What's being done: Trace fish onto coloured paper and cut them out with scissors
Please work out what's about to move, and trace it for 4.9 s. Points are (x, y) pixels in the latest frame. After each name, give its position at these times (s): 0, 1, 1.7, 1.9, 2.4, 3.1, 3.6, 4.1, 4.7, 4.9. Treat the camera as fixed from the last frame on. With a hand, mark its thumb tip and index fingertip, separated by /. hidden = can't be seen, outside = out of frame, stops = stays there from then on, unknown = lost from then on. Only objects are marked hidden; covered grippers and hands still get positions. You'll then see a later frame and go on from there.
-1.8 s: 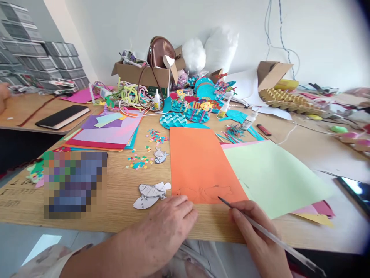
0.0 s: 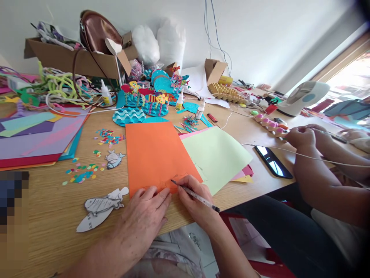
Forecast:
clear ballpoint pen: (195, 195) (202, 199) (197, 196) (196, 195) (200, 198) (197, 196) (200, 198) (203, 198) (200, 199) (198, 199)
right hand: (181, 188)/(177, 188) (186, 193)/(186, 195) (180, 187)/(179, 189) (180, 187)/(178, 188) (184, 190)/(185, 193) (181, 187)/(179, 189) (184, 190)/(185, 193) (187, 194)/(188, 196) (184, 192)/(184, 195) (183, 193)/(182, 195)

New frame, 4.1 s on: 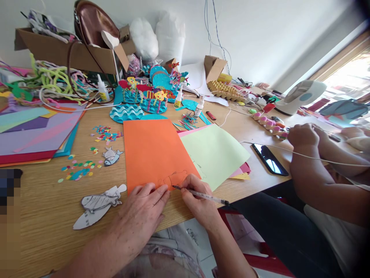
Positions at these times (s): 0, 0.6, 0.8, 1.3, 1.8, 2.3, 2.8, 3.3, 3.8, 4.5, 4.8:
right hand: (185, 190)/(186, 193) (182, 189)/(182, 192) (181, 190)/(180, 192) (180, 186)/(178, 188) (182, 187)/(183, 191) (184, 189)/(185, 192) (181, 189)/(180, 191) stops

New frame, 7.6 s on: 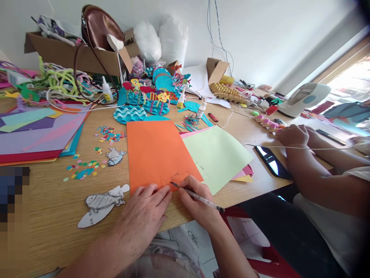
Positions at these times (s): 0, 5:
clear ballpoint pen: (198, 196) (82, 122)
left hand: (161, 208)/(173, 193) outside/(18, 177)

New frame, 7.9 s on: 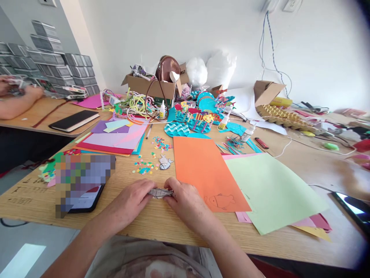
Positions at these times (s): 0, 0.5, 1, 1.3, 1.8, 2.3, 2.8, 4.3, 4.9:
large white paper fish templates: (160, 193) (160, 197) (162, 194) (165, 199) (167, 199) (169, 201) (169, 201) (162, 190) (162, 189)
small white paper fish template: (165, 163) (165, 163) (165, 163) (165, 163) (165, 163) (165, 163) (164, 164) (162, 189) hidden
left hand: (148, 194)/(156, 196) (148, 193)/(163, 194) (149, 192)/(165, 189) (153, 194)/(163, 199) (158, 195)/(169, 197) (159, 197)/(171, 197) (158, 195)/(170, 196) (155, 191)/(163, 193) (154, 193)/(167, 182)
right hand: (169, 196)/(164, 191) (173, 200)/(165, 200) (170, 198)/(162, 196) (170, 201)/(167, 198) (167, 159)/(159, 157) (166, 159)/(163, 155) (167, 166)/(164, 161) (160, 194)/(164, 194) (172, 191)/(164, 192)

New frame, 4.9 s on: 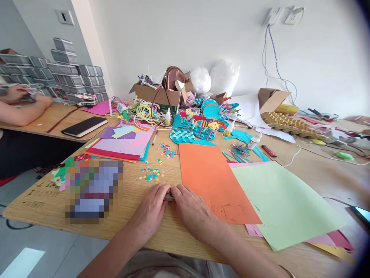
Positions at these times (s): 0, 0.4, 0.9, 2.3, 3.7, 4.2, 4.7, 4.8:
large white paper fish templates: (169, 198) (170, 198) (172, 199) (164, 210) (164, 136) (163, 137) hidden hidden
left hand: (161, 201)/(174, 191) (165, 199)/(178, 190) (162, 204)/(178, 195) (157, 208)/(165, 210) (168, 138)/(166, 136) (167, 139)/(167, 136) (176, 135)/(175, 132) (189, 140)/(192, 135)
right hand: (179, 200)/(171, 201) (176, 202)/(166, 201) (183, 204)/(171, 201) (169, 215)/(174, 222) unknown

